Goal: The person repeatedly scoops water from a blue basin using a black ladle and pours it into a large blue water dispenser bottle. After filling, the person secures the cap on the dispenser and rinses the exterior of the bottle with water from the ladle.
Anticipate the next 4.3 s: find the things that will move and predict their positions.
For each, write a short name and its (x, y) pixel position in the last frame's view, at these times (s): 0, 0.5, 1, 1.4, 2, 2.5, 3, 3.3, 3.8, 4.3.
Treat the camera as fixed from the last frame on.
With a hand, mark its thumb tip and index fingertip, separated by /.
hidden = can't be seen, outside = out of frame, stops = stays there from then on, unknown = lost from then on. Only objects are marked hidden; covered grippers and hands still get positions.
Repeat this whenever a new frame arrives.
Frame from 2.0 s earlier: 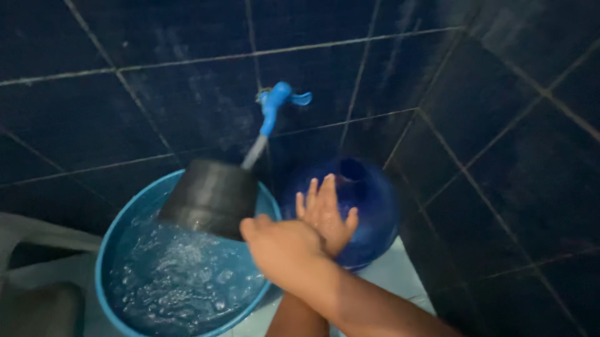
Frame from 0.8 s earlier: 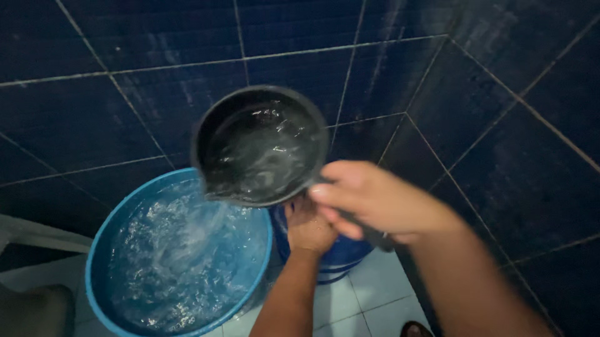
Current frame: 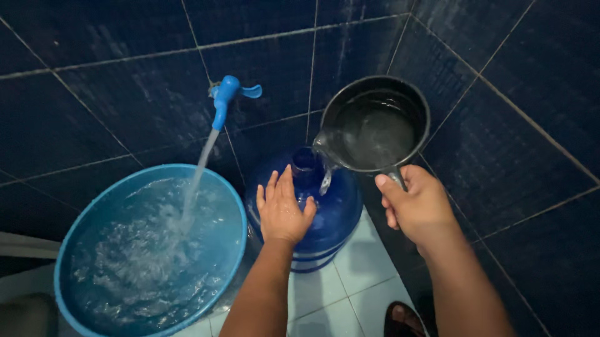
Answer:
black plastic water ladle: (376, 125) (386, 120) (381, 118) (381, 115) (377, 111) (375, 108) (372, 105) (372, 105) (368, 105) (360, 99)
right hand: (378, 176)/(382, 188) (387, 173)/(394, 180) (383, 171)/(392, 178) (382, 171)/(392, 176) (379, 170)/(394, 171) (378, 170)/(395, 165) (375, 170)/(400, 159) (375, 171)/(401, 158) (370, 173)/(395, 158) (358, 179)/(375, 165)

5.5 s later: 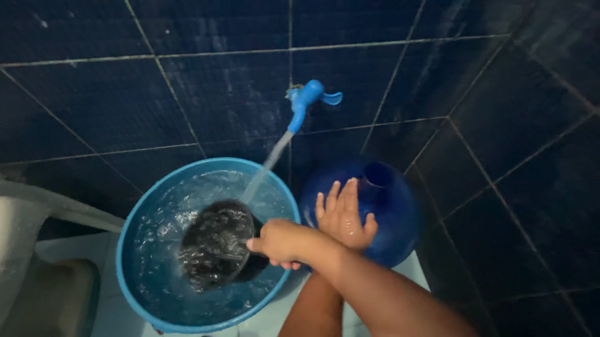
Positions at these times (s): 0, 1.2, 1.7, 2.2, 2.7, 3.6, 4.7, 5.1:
black plastic water ladle: (223, 244) (492, 158) (489, 161) (500, 156) (497, 142) (490, 121) (495, 106) (402, 136)
right hand: (247, 243)/(276, 262) (492, 223)/(497, 228) (492, 226)/(500, 233) (500, 222)/(510, 231) (485, 213)/(501, 213) (468, 202)/(493, 186) (471, 216)/(493, 198) (415, 226)/(433, 205)

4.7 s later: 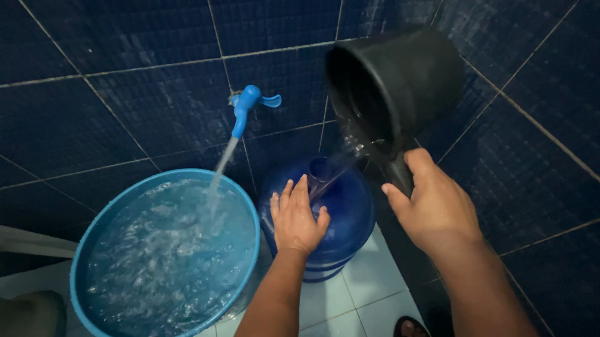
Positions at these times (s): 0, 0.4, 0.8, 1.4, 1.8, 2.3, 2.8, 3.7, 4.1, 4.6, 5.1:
black plastic water ladle: (394, 92) (321, 127) (175, 204) (174, 260) (200, 184) (392, 132) (405, 144) (414, 126) (418, 122) (416, 114) (411, 113)
right hand: (389, 191)/(407, 173) (341, 207)/(358, 186) (230, 245)/(227, 233) (200, 255)/(222, 267) (248, 219)/(255, 232) (404, 201)/(403, 192) (409, 206)/(413, 204) (408, 196)/(416, 190) (407, 193)/(417, 187) (403, 191)/(418, 180) (399, 198)/(420, 181)

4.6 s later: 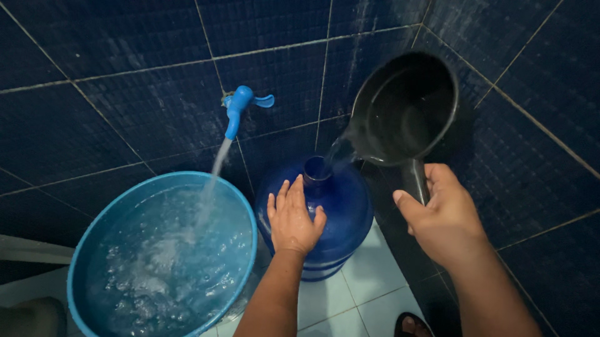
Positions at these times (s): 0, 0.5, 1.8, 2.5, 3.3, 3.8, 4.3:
black plastic water ladle: (406, 111) (400, 111) (388, 98) (179, 231) (207, 174) (395, 140) (400, 137)
right hand: (395, 189)/(410, 177) (391, 196)/(412, 179) (386, 205)/(403, 173) (224, 257)/(219, 247) (264, 222)/(277, 239) (404, 205)/(410, 209) (407, 205)/(417, 204)

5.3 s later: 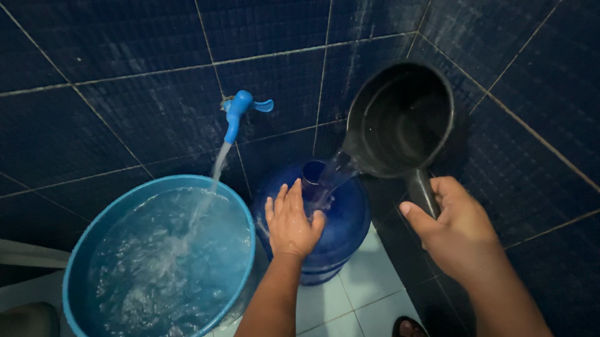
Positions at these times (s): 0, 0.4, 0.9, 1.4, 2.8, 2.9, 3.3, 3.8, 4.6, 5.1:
black plastic water ladle: (401, 122) (398, 113) (400, 107) (378, 99) (203, 177) (252, 147) (395, 138) (405, 140) (390, 128) (396, 120)
right hand: (402, 203)/(422, 194) (395, 199)/(416, 189) (393, 200)/(417, 186) (377, 207)/(394, 188) (268, 222)/(273, 233) (317, 215)/(315, 221) (417, 208)/(421, 207) (424, 209)/(431, 212) (400, 204)/(406, 202) (407, 205)/(413, 199)

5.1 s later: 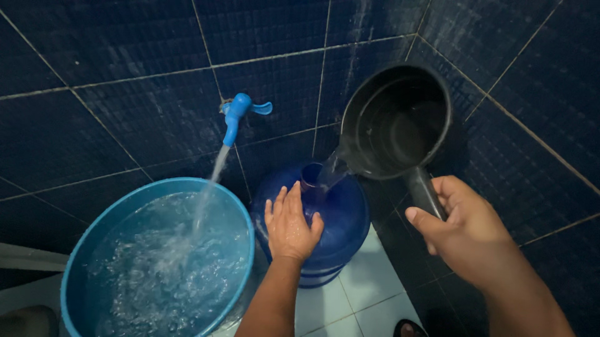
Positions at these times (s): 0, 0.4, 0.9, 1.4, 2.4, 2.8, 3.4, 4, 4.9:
black plastic water ladle: (397, 124) (394, 122) (381, 123) (370, 124) (189, 256) (170, 233) (369, 135) (406, 140) (401, 115)
right hand: (409, 209)/(415, 203) (400, 208)/(409, 203) (394, 219)/(406, 206) (377, 225)/(392, 204) (226, 286)/(227, 274) (218, 244)/(236, 261) (395, 211)/(393, 211) (420, 211)/(427, 213) (402, 195)/(415, 188)

